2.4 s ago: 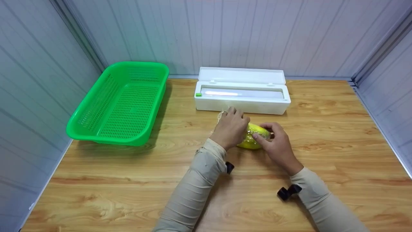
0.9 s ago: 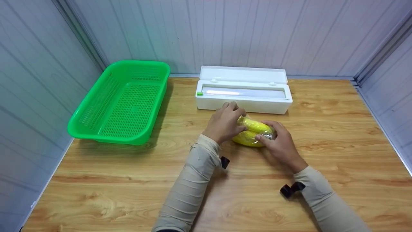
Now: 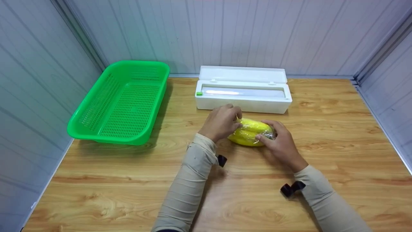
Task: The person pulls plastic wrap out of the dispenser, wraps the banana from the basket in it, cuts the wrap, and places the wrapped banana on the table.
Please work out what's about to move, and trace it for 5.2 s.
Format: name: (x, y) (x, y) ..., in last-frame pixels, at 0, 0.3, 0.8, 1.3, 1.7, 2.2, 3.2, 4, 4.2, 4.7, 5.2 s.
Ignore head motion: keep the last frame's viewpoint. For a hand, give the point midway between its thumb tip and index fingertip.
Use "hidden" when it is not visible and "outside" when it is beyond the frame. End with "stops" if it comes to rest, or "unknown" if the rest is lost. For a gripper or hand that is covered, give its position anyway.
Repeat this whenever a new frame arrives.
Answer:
left hand: (239, 121) (240, 125) (243, 129) (243, 129) (244, 126) (243, 130) (237, 129) (230, 122) (231, 119) (232, 116) (229, 122)

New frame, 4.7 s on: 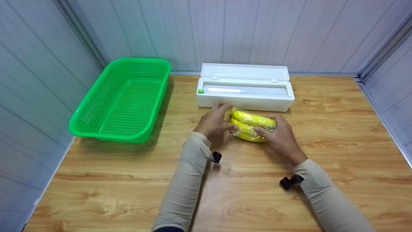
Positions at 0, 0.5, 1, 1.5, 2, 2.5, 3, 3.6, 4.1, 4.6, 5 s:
left hand: (234, 114) (231, 120) (231, 119) (231, 121) (229, 118) (231, 117) (229, 118) (228, 117) (229, 118) (231, 123) (228, 121)

